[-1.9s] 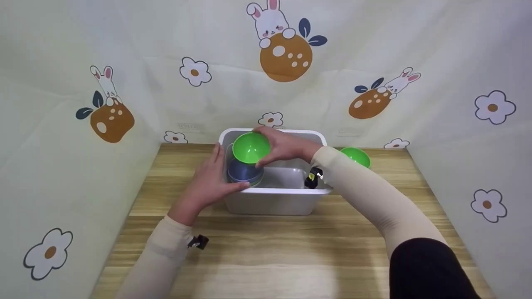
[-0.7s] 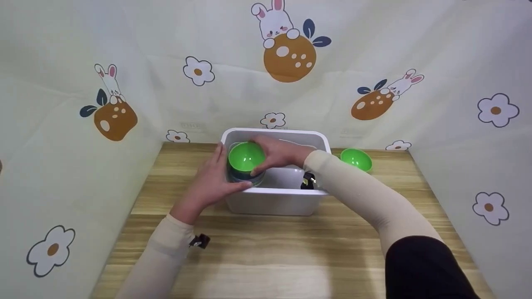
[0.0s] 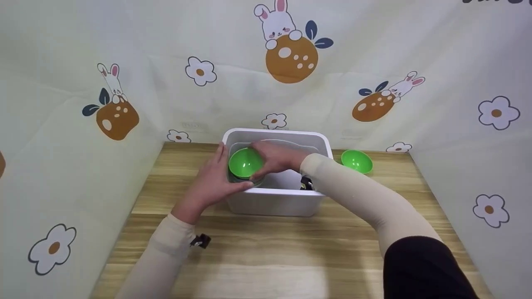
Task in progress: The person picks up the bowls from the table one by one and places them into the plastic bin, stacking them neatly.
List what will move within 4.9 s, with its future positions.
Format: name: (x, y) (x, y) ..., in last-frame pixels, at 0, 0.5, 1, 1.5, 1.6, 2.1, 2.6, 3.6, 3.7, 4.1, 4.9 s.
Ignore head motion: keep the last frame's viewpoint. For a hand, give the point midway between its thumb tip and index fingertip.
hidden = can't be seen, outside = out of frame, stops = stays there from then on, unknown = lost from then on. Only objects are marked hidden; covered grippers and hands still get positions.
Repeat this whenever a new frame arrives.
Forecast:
right hand: (245, 167) (245, 168) (245, 169) (246, 170) (246, 170) (251, 171) (263, 164) (331, 144) (337, 146) (353, 155) (360, 162)

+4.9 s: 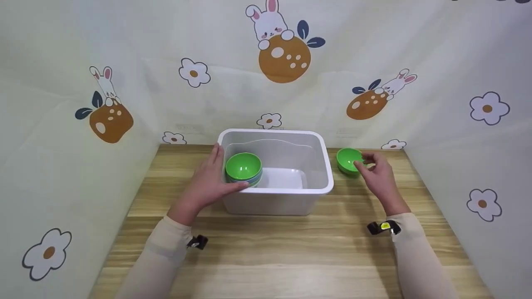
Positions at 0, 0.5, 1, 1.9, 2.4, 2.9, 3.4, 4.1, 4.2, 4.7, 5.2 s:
green plastic bowl: (350, 161) (351, 161) (352, 161) (351, 161) (351, 161) (351, 162) (351, 162) (353, 158) (352, 157) (354, 153) (353, 150)

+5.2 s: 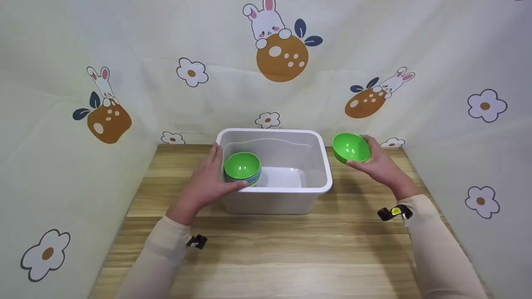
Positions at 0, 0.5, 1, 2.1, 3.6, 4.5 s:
green plastic bowl: (351, 149) (348, 145) (344, 143) (327, 142) (301, 143) (286, 144)
right hand: (350, 151) (347, 147) (341, 146) (325, 145) (300, 146) (284, 147)

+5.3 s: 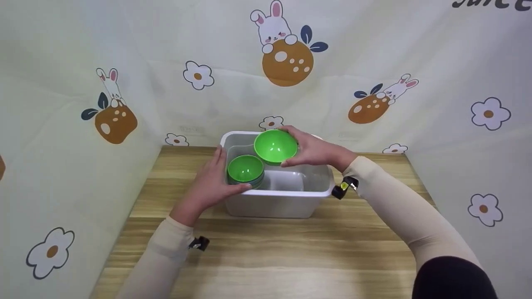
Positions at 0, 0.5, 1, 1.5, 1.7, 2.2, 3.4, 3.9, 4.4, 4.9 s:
green plastic bowl: (276, 147) (268, 146) (261, 145) (255, 145) (254, 147) (250, 150) (244, 162) (244, 164) stops
right hand: (274, 150) (267, 149) (260, 149) (255, 149) (253, 150) (250, 152) (244, 164) (243, 166) stops

